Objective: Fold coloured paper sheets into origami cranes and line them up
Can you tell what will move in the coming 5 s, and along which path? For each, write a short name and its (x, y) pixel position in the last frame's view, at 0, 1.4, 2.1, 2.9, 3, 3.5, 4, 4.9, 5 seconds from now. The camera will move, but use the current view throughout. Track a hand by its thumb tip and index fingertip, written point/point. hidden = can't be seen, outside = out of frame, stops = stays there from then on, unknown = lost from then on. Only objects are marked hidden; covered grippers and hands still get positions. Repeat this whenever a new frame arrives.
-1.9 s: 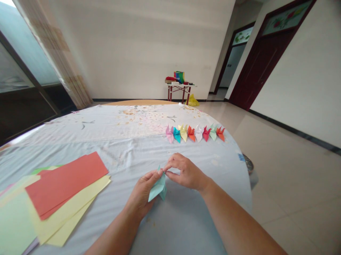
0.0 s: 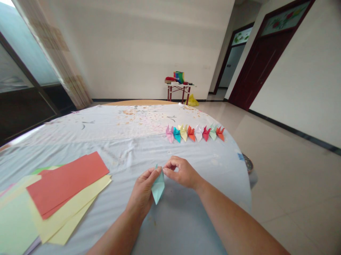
light teal origami crane: (158, 187) (156, 183) (161, 171) (159, 168) (158, 168) (161, 167) (163, 171) (165, 173) (165, 173)
left hand: (163, 169)/(163, 171) (160, 167)/(158, 173) (162, 169)/(165, 165) (154, 166)/(155, 161) (156, 166)/(156, 162) (160, 169)/(156, 164) (164, 170)/(166, 176) (168, 173)/(168, 178) (167, 173)/(169, 177)
right hand: (165, 171)/(164, 173) (166, 165)/(166, 169) (164, 164)/(166, 167) (164, 165)/(164, 168) (164, 165)/(164, 167) (168, 157)/(164, 173) (165, 161)/(168, 167) (167, 159)/(174, 166) (167, 159)/(174, 165)

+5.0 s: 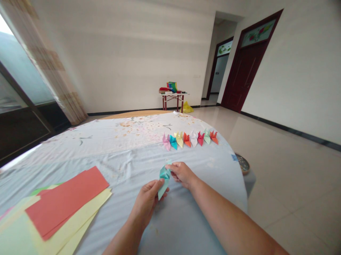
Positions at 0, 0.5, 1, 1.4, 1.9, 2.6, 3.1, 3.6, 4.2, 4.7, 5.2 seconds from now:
left hand: (165, 180)/(167, 184) (157, 176)/(159, 180) (156, 175)/(158, 180) (169, 182)/(170, 189) (171, 185)/(174, 189) (172, 184)/(175, 191) (171, 183)/(168, 187) (167, 179)/(167, 177) (161, 177)/(160, 174) (158, 176)/(155, 169) (158, 176)/(155, 169)
right hand: (165, 166)/(172, 172) (165, 167)/(172, 173) (167, 166)/(173, 171) (165, 166)/(170, 174) (166, 166)/(172, 172) (165, 167)/(171, 173) (165, 166)/(171, 173) (165, 165)/(170, 174) (170, 158)/(167, 165) (162, 172)/(162, 171) (167, 172)/(166, 172)

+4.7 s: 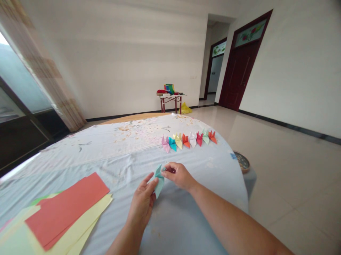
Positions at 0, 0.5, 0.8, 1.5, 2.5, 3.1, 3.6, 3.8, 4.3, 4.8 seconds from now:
light teal origami crane: (159, 180) (165, 181) (161, 186) (165, 175) (209, 146) (219, 146) stops
left hand: (158, 179)/(155, 172) (158, 179)/(155, 172) (158, 179)/(158, 179) (155, 177)/(153, 172) (154, 178)/(153, 177) unknown
right hand: (162, 175)/(162, 174) (167, 174)/(166, 175) (164, 180)/(163, 180) (168, 170)/(167, 169) (212, 143)/(209, 142) (222, 143)/(219, 143) (225, 143)/(221, 138) (221, 138)/(218, 132) (170, 170)/(167, 169) (170, 173)/(168, 173)

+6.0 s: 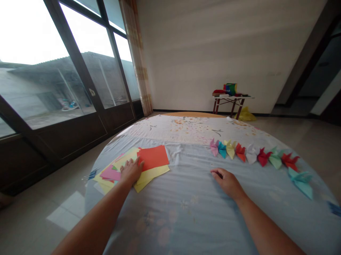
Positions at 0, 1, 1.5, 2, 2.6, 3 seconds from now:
light green paper sheet: (126, 162) hidden hidden hidden (206, 181) (207, 183)
right hand: (213, 173)/(210, 172) (213, 171)/(209, 170) (213, 172)/(209, 171) (214, 172)/(210, 171) (222, 168)/(219, 167) (213, 179)/(211, 173)

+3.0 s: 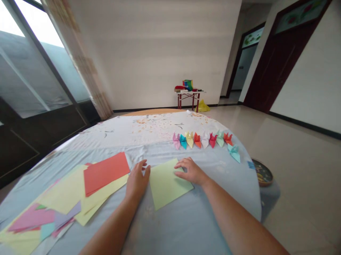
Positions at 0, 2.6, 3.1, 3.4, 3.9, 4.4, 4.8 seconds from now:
lavender paper sheet: (67, 215) hidden hidden (85, 188) stops
right hand: (177, 175)/(175, 169) (178, 176)/(176, 173) (177, 175)/(175, 172) (177, 176)/(175, 172) (176, 181)/(173, 173) (176, 180)/(173, 173) (177, 188)/(173, 175)

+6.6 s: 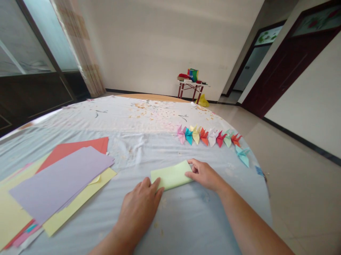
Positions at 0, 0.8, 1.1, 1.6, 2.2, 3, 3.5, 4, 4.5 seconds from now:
light green paper sheet: (172, 176) (171, 177) (171, 177) (171, 176) (169, 177) (171, 176) (170, 177) (175, 177) (178, 182)
left hand: (162, 188)/(161, 182) (161, 188)/(160, 180) (161, 189)/(160, 180) (161, 188)/(160, 180) (162, 189)/(161, 180) (162, 189)/(160, 180) (148, 189)/(147, 178) (174, 200)/(175, 188) (162, 194)/(171, 182)
right hand: (187, 174)/(186, 166) (187, 174)/(185, 164) (187, 174)/(185, 163) (186, 175)/(186, 162) (165, 184)/(169, 161) (187, 172)/(192, 154) (174, 183)/(180, 160) (177, 178)/(180, 163) (192, 175)/(180, 167)

